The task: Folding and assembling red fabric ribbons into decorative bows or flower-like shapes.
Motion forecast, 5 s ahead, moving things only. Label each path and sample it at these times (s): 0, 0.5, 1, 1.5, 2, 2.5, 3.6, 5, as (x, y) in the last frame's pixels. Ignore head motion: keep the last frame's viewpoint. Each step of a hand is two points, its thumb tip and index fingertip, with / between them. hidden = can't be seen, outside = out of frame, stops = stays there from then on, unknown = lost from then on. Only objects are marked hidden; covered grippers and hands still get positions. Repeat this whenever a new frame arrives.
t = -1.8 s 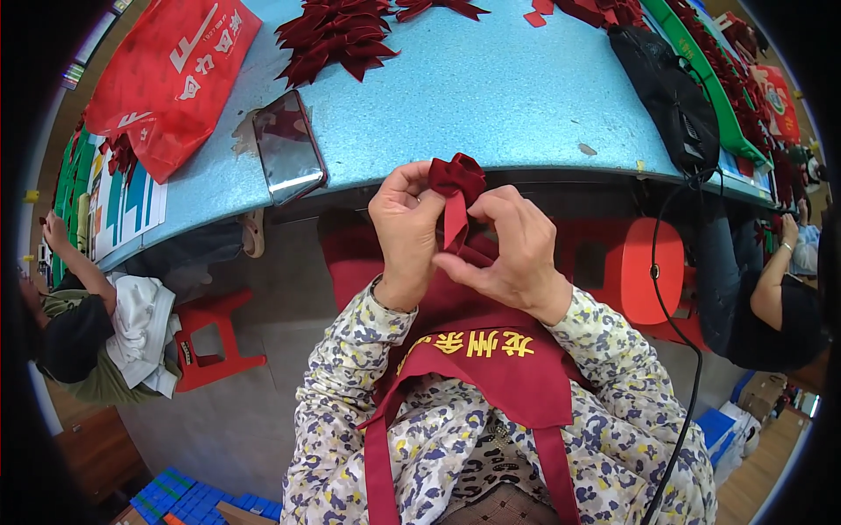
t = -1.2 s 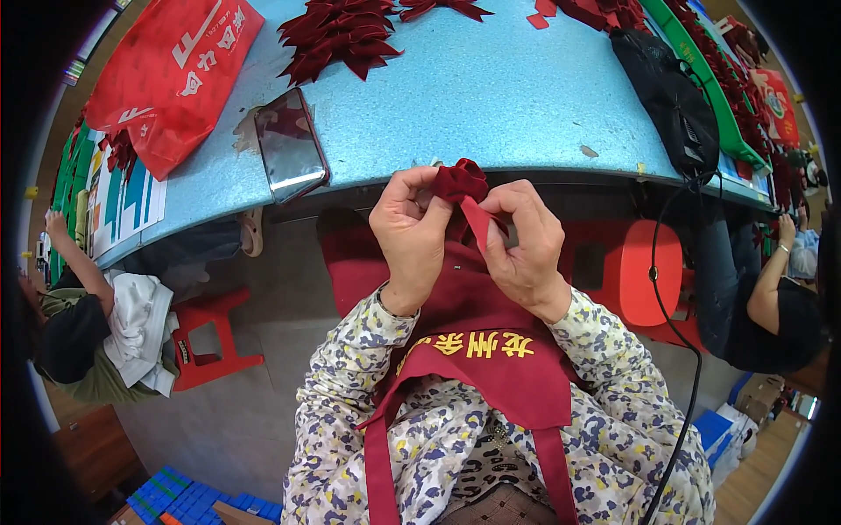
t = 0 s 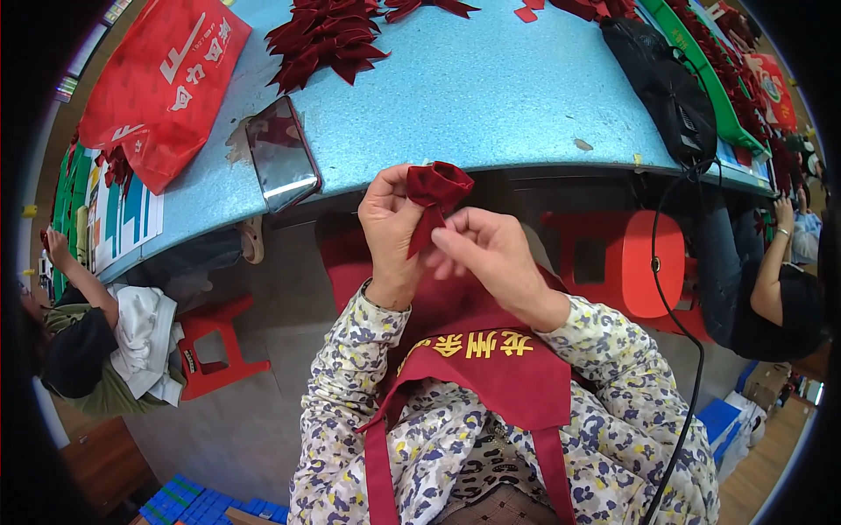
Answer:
dark red velvet ribbon bow: (435, 194) (457, 204) (457, 202) (464, 208) (463, 210) (447, 212) (437, 226) (436, 224)
left hand: (427, 185)/(416, 170) (454, 197)/(444, 176) (454, 198)/(445, 179) (456, 200)/(452, 182) (457, 204)/(453, 185) (442, 204)/(439, 184) (430, 217)/(435, 204) (422, 229)/(418, 209)
right hand: (446, 230)/(441, 234) (490, 191)/(489, 198) (486, 190)/(490, 192) (495, 184)/(495, 191) (481, 183)/(490, 193) (474, 198)/(471, 188) (466, 219)/(456, 207) (454, 241)/(454, 239)

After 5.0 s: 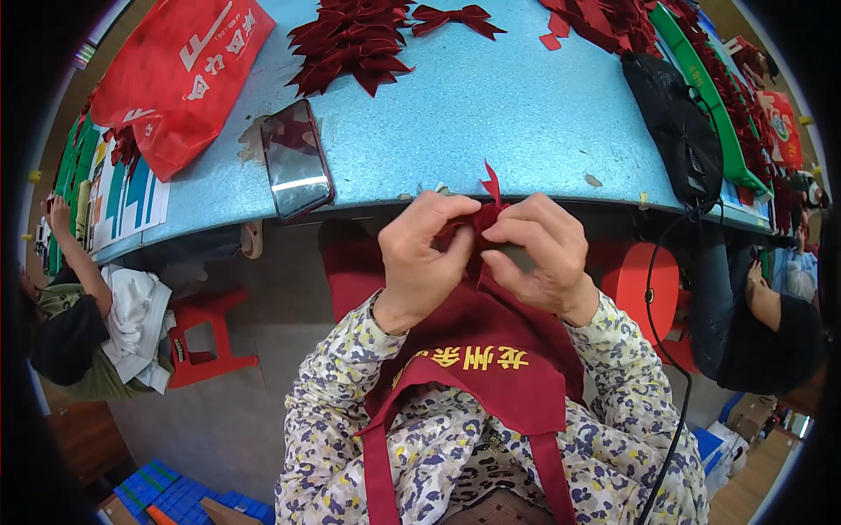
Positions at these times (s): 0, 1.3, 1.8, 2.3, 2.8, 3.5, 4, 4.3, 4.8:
dark red velvet ribbon bow: (484, 218) (497, 205) (480, 203) (464, 205) (457, 207) (479, 192) (464, 185) (461, 189) (469, 191)
left hand: (466, 223)/(468, 204) (478, 211)/(484, 177) (464, 208)/(470, 177) (461, 209)/(458, 188) (448, 214)/(443, 209) (485, 247)/(469, 209) (467, 215)/(460, 198) (448, 202)/(455, 189) (456, 203)/(463, 191)
right hand: (497, 235)/(503, 230) (522, 192)/(521, 198) (516, 212)/(524, 204) (487, 219)/(486, 215) (477, 222)/(479, 221) (495, 209)/(499, 208) (482, 203)/(486, 198) (473, 206)/(475, 200) (503, 183)/(504, 173)

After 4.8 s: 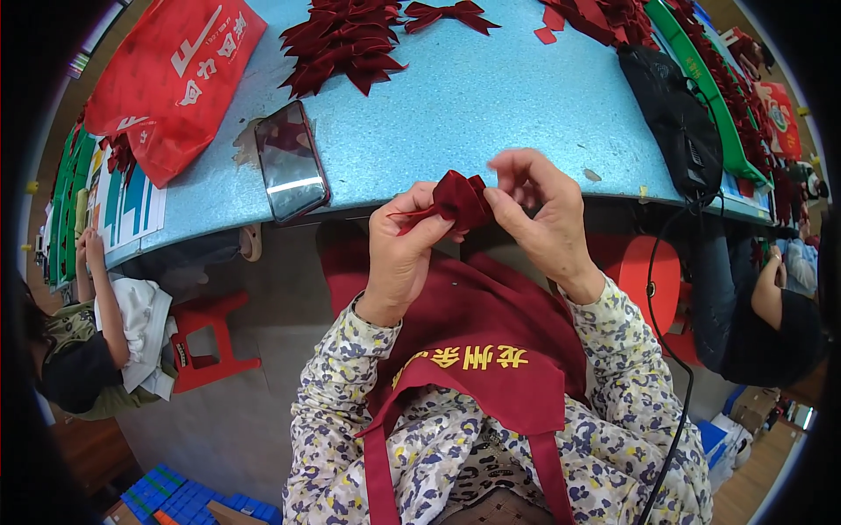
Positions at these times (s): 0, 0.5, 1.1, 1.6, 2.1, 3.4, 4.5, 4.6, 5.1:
dark red velvet ribbon bow: (460, 201) (475, 201) (458, 208) (442, 215) (440, 222) (451, 226) (452, 229) stops
left hand: (447, 213)/(454, 201) (462, 214)/(465, 209) (450, 220)/(456, 214) (429, 212)/(442, 206) (419, 216)/(436, 214) (433, 222)/(447, 220) (437, 225)/(452, 218) (441, 228)/(455, 219) (446, 238)/(454, 224)
right hand: (495, 192)/(495, 182) (500, 186)/(502, 181) (479, 206)/(478, 191) (479, 225)/(477, 215) (477, 221)/(475, 215) (482, 218)/(484, 214) (485, 217)/(486, 209) (483, 217)/(487, 216) (479, 223)/(482, 228)

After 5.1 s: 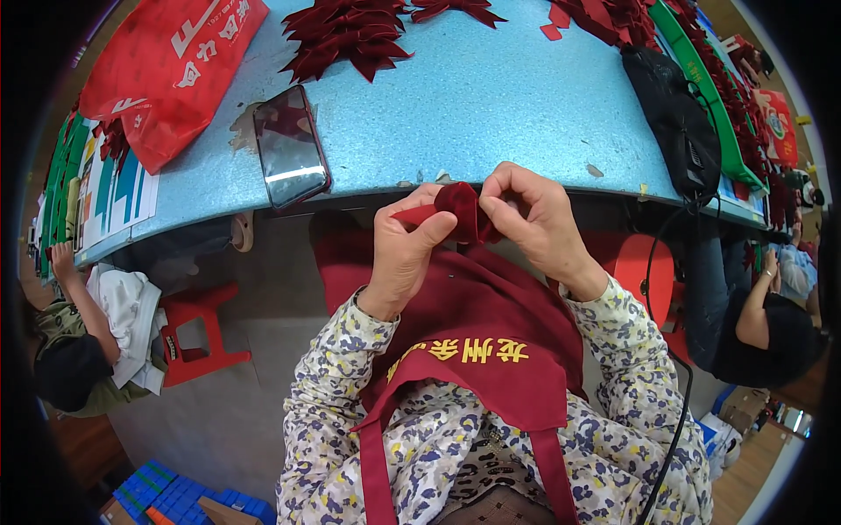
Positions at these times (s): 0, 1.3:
left hand: (452, 218)/(460, 204) (451, 245)/(447, 227)
right hand: (486, 203)/(489, 209) (499, 218)/(493, 217)

